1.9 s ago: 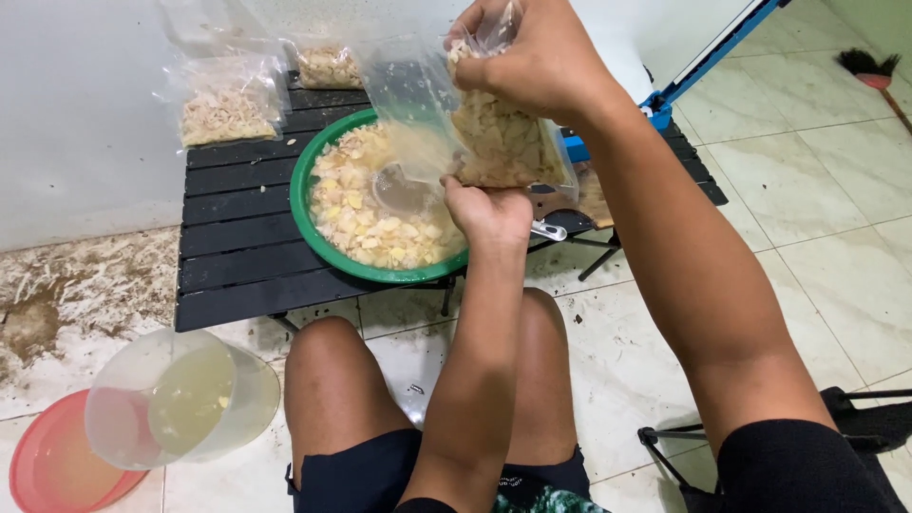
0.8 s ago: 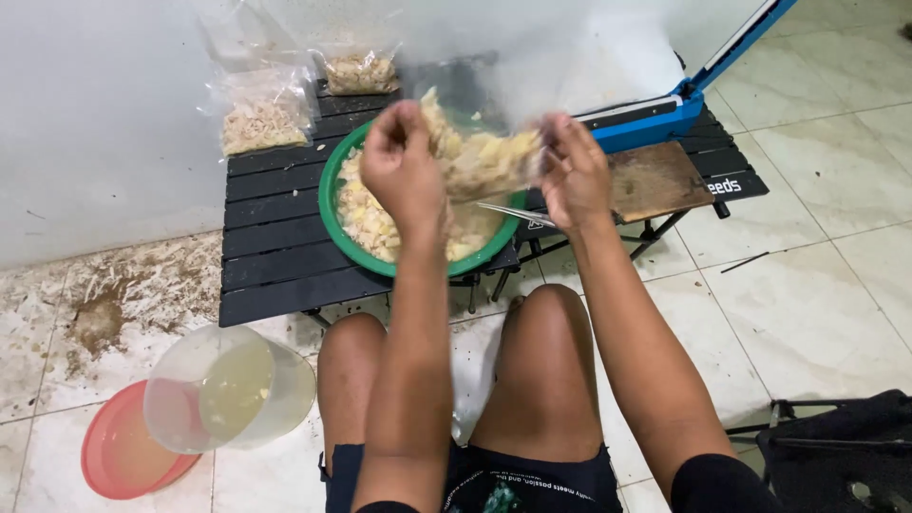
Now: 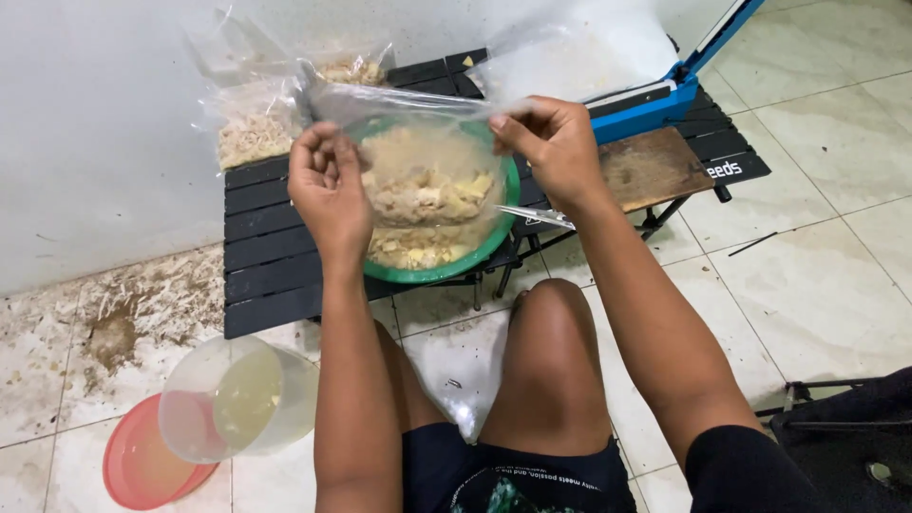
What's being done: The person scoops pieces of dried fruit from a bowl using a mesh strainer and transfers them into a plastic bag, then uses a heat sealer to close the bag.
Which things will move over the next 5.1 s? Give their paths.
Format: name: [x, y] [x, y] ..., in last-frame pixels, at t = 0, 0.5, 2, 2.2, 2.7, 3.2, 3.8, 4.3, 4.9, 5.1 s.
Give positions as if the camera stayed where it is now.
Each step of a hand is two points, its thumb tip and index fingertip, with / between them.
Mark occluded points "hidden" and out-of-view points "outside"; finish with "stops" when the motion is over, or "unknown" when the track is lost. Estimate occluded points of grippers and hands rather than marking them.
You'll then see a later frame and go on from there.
clear plastic bag of fruit pieces: [428, 174] [410, 187] [272, 242] [272, 244] [271, 244] [271, 244] [273, 241] [267, 244] [280, 252] [276, 251]
metal mesh strainer: [463, 202] [463, 202] [463, 202] [353, 199] [352, 165] [365, 162] [380, 149] [353, 152] [223, 175] [197, 206]
left hand: [339, 140]/[339, 128] [315, 139]/[261, 110] [228, 211]/[238, 219] [232, 214]/[246, 213] [225, 213]/[245, 208] [224, 214]/[242, 209] [227, 213]/[243, 209] [224, 214]/[238, 207] [233, 192]/[236, 179] [231, 189]/[240, 188]
right hand: [489, 124]/[489, 125] [467, 116]/[467, 119] [452, 202]/[456, 181] [506, 218]/[519, 202] [510, 206]/[512, 207] [510, 213]/[509, 211] [515, 211]/[513, 216] [500, 216]/[498, 207] [422, 179]/[414, 166] [366, 176]/[370, 173]

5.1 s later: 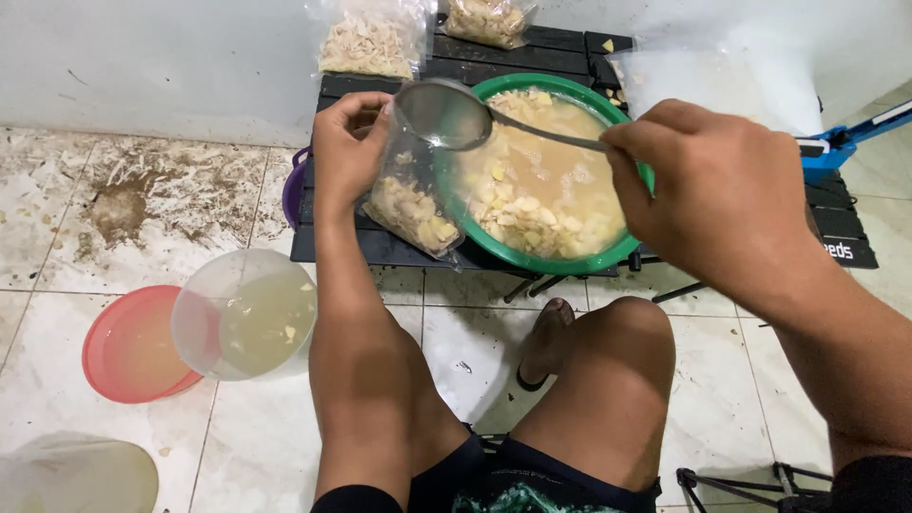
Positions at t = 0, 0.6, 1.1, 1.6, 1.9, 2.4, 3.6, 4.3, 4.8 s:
clear plastic bag of fruit pieces: [413, 188] [407, 184] [401, 184] [414, 182] [423, 178] [419, 179] [580, 242] outside [821, 173]
metal mesh strainer: [443, 115] [396, 138] [406, 152] [571, 76] [568, 157] [556, 172] stops
left hand: [398, 101]/[399, 103] [373, 101]/[383, 103] [351, 104]/[359, 103] [366, 104]/[373, 105] [371, 103]/[379, 99] [358, 106]/[365, 105] [472, 175]/[474, 176] outside [807, 120]/[795, 126]
right hand: [614, 146]/[611, 144] [549, 190]/[538, 215] [553, 180]/[543, 188] [707, 212]/[704, 208] [677, 241]/[676, 232] [636, 234]/[651, 246] [668, 216]/[655, 220] outside [900, 157]/[891, 163]

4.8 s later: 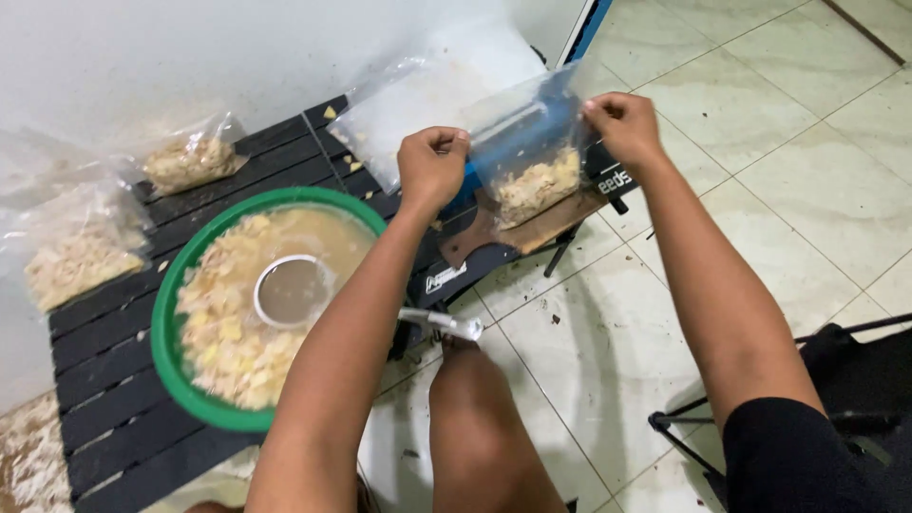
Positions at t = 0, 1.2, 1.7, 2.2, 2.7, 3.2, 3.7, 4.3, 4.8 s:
clear plastic bag of fruit pieces: [527, 157] [517, 167] [510, 190] [506, 187] [473, 190] stops
blue heat sealer: [513, 145] hidden [495, 158] [494, 163] [484, 163] [483, 163] [489, 149] stops
left hand: [466, 133]/[467, 138] [427, 158]/[428, 156] [423, 151]/[423, 154] [424, 148]/[416, 154] [437, 157]/[423, 167] [428, 164]/[425, 173] [434, 163]/[447, 165] [424, 159]/[446, 154] [424, 166]/[449, 154]

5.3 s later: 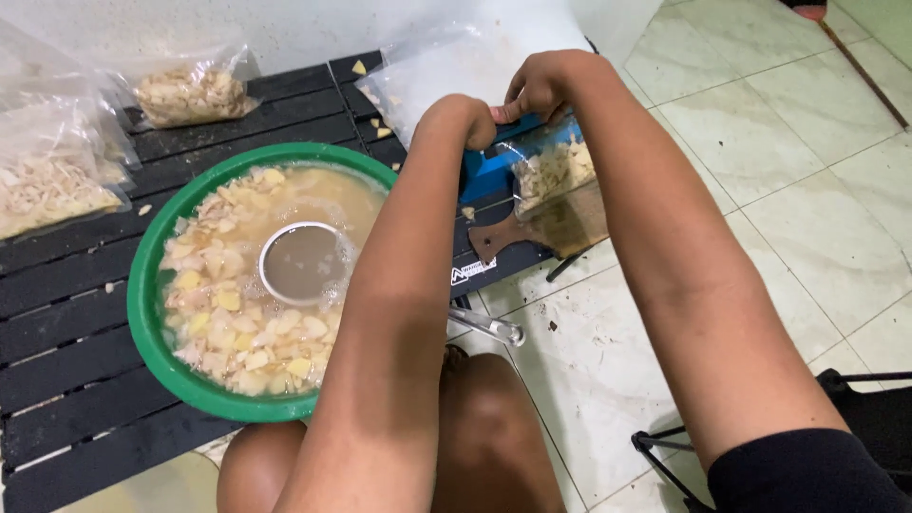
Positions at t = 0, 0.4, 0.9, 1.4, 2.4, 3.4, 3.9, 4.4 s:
clear plastic bag of fruit pieces: [553, 168] [553, 168] [553, 168] [553, 168] [553, 168] [577, 152] [581, 157] [572, 156]
blue heat sealer: [530, 143] [534, 141] [534, 139] [530, 133] [529, 142] [543, 136] [549, 137] [550, 131]
left hand: [471, 139]/[491, 116] [476, 148]/[490, 132] [482, 151]/[485, 116] [472, 156]/[469, 116] [465, 144]/[489, 121] [473, 116]/[455, 127] [504, 149]/[492, 179] [510, 149]/[506, 168]
right hand: [494, 119]/[508, 107] [507, 120]/[501, 106] [513, 110]/[522, 98] [503, 116]/[554, 105] [492, 120]/[548, 102] [652, 16]/[638, 18] [709, 2]/[697, 18] [623, 100]/[634, 101]

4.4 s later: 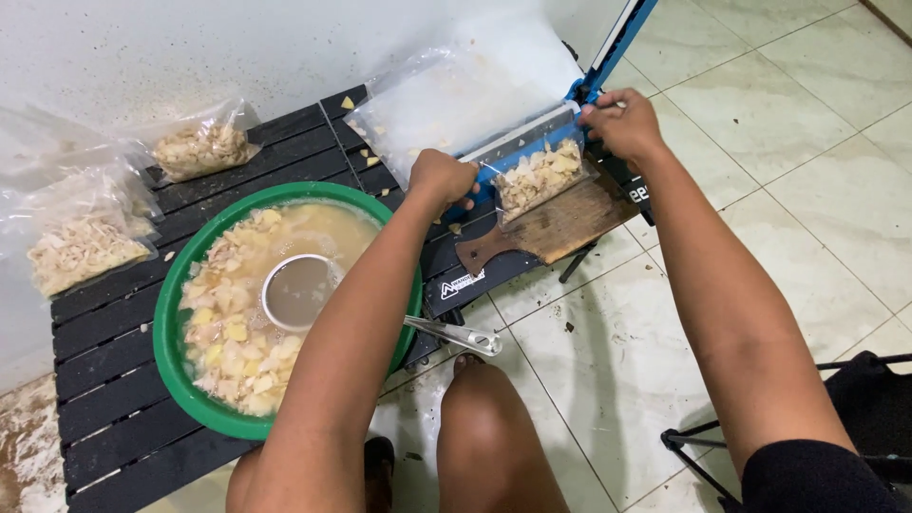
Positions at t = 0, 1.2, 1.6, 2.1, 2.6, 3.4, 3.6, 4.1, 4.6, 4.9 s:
clear plastic bag of fruit pieces: [533, 168] [530, 152] [382, 106] [163, 148] [200, 168] [193, 166] stops
empty clear plastic bag: hidden hidden hidden hidden hidden hidden hidden hidden [441, 106] [385, 122]
left hand: [474, 168]/[472, 187] [463, 144]/[469, 158] [269, 85]/[281, 90] [61, 145]/[74, 159] [113, 170]/[130, 180] [32, 163]/[45, 161] outside outside/[3, 266] [1, 283]/[11, 272] [0, 281]/[9, 270]
right hand: [585, 106]/[597, 104] [589, 97]/[591, 101] [470, 35]/[476, 46] [224, 81]/[235, 90] [246, 121]/[253, 125] [265, 80]/[270, 82] [357, 83]/[366, 85] [394, 166]/[405, 149] [401, 162]/[404, 150] [380, 96]/[386, 93]

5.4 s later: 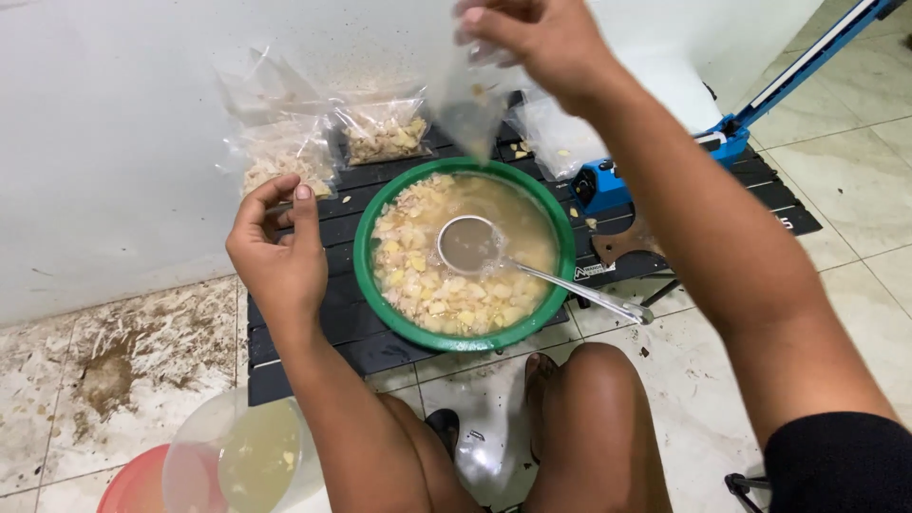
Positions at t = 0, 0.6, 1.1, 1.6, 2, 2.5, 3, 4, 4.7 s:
empty clear plastic bag: [473, 93] [338, 278] [378, 285] [368, 241] [365, 243] [371, 264] [359, 262] [377, 262] [389, 284]
left hand: [303, 189]/[300, 181] [336, 244]/[329, 224] [380, 256]/[377, 249] [341, 239]/[339, 235] [341, 225]/[347, 224] [372, 245]/[362, 234] [306, 235]/[311, 235] [339, 236]/[340, 236] [347, 254]/[348, 251]
right hand: [470, 21]/[467, 20] [349, 241]/[334, 222] [398, 251]/[384, 245] [416, 245]/[404, 244] [383, 263]/[382, 228] [370, 253]/[367, 240] [401, 227]/[398, 221] [405, 210]/[404, 197] [413, 206]/[415, 200]

